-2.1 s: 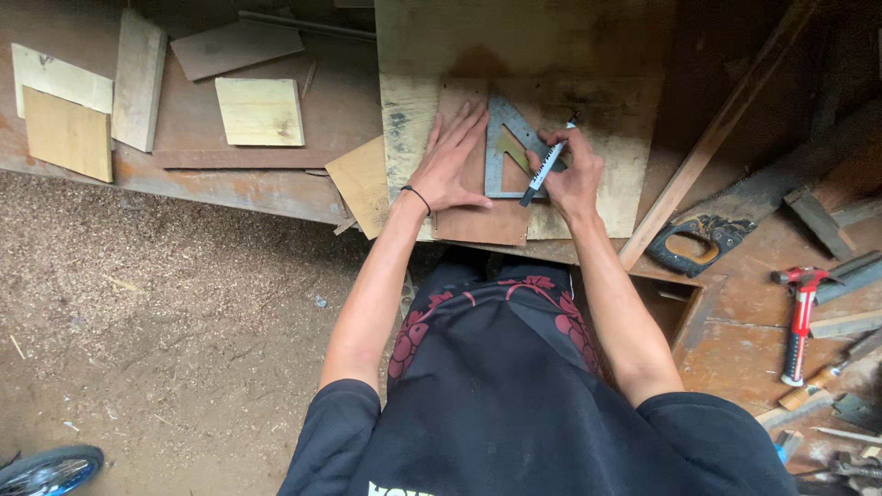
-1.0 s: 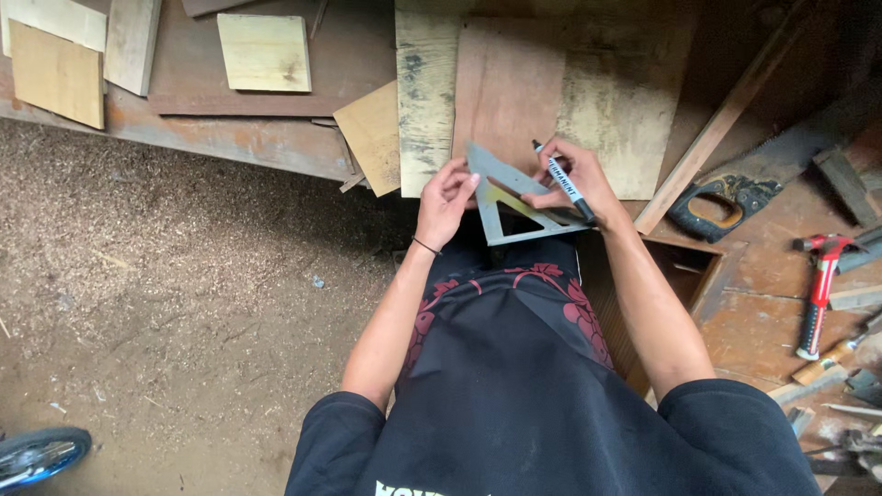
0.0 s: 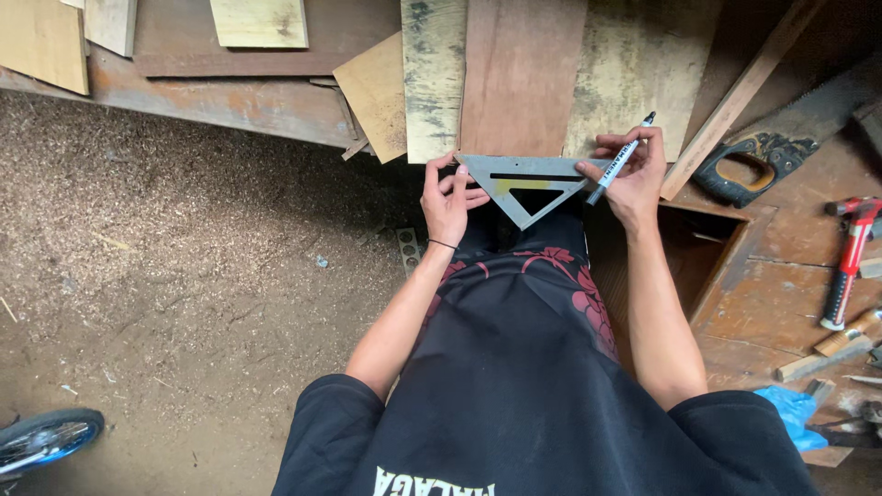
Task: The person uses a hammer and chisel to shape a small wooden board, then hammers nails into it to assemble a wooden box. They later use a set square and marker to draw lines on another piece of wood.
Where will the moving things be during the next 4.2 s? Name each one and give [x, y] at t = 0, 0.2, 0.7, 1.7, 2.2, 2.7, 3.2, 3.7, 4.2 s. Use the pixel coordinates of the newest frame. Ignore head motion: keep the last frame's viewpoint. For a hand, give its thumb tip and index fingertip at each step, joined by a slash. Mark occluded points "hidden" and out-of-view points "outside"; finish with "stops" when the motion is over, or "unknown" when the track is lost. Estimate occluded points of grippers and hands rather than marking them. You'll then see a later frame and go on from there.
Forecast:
metal triangular set square: [526, 183] [530, 182] [539, 177] [523, 180] [536, 176] [538, 141] [529, 157] [503, 202] [503, 192]
black and white permanent marker: [620, 160] [625, 156] [636, 168] [619, 166] [639, 162] [644, 172] [644, 161] [601, 191] [595, 191]
left hand: [462, 169]/[454, 153] [466, 167]/[456, 151] [469, 161]/[460, 146] [457, 162]/[458, 153] [464, 166]/[466, 159] [518, 184]/[497, 119] [512, 140]/[510, 128] [478, 176]/[474, 165] [480, 164]/[471, 149]
right hand: [579, 168]/[624, 142] [585, 162]/[634, 140] [596, 172]/[646, 153] [585, 163]/[630, 150] [605, 154]/[652, 140] [603, 170]/[645, 152] [607, 138]/[644, 134] [569, 173]/[608, 171] [574, 168]/[606, 171]

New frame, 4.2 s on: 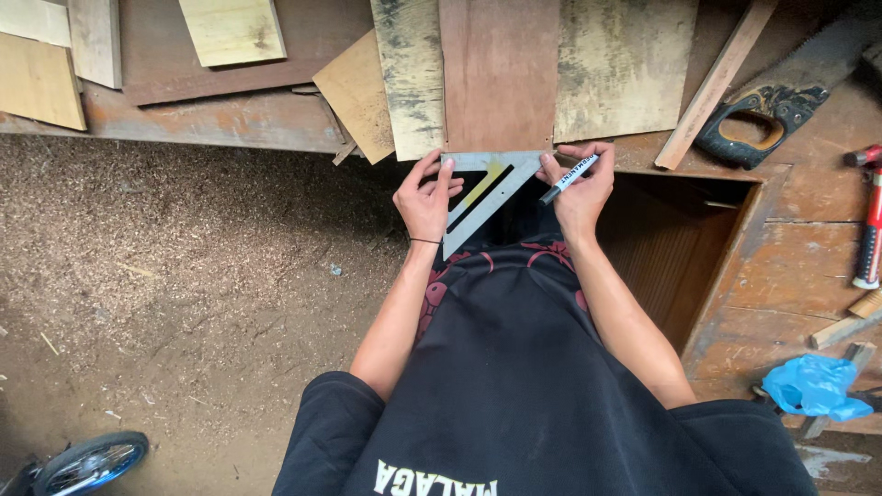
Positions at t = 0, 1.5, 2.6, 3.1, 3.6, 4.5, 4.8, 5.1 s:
black and white permanent marker: [572, 176] [567, 171] [567, 170] [565, 168] [605, 150] [580, 122] [569, 127] [555, 138]
left hand: [450, 164]/[441, 149] [451, 155]/[443, 148] [455, 160]/[444, 143] [455, 164]/[443, 143] [476, 168]/[452, 150] [468, 166]/[434, 143] stops
right hand: [547, 155]/[581, 154] [544, 152]/[576, 149] [545, 149]/[576, 147] [543, 151]/[575, 146] [589, 121]/[573, 131] [559, 100]/[542, 104] [544, 108]/[527, 109] [522, 126]/[520, 126]

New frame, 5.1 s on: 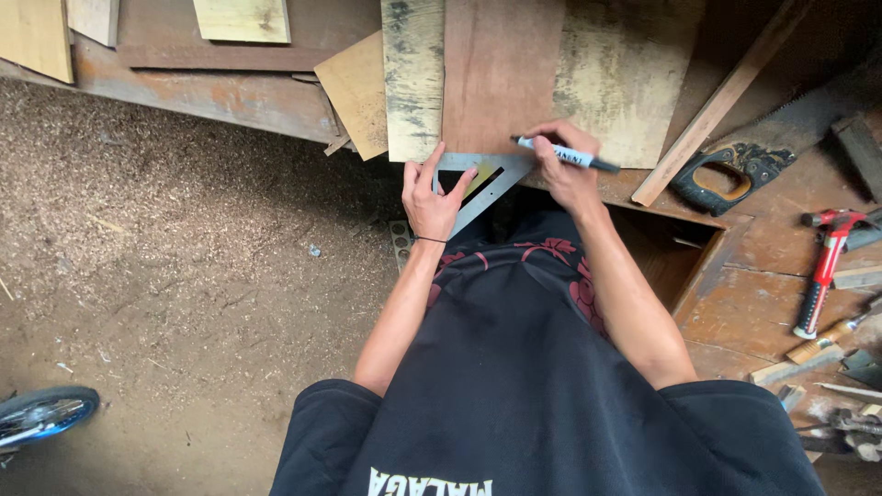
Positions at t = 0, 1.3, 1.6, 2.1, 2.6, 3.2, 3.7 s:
metal triangular set square: [477, 183] [474, 183] [464, 152] [477, 28] [482, 40] [483, 113] [487, 114]
black and white permanent marker: [565, 153] [560, 134] [637, 87] [580, 10] [563, 11] [583, 95] [589, 101]
reddish-brown rectangular plywood board: [502, 73] [502, 73] [502, 73] [502, 73] [492, 88] [490, 148] [495, 154]
left hand: [473, 171]/[440, 142] [470, 169]/[442, 143] [425, 124]/[415, 122] outside [438, 2]/[430, 16] [455, 70]/[445, 69] [454, 67]/[442, 48]
right hand: [535, 137]/[532, 136] [525, 123]/[532, 133] [621, 50]/[606, 72] outside outside [557, 82]/[588, 71] [561, 93]/[599, 80]

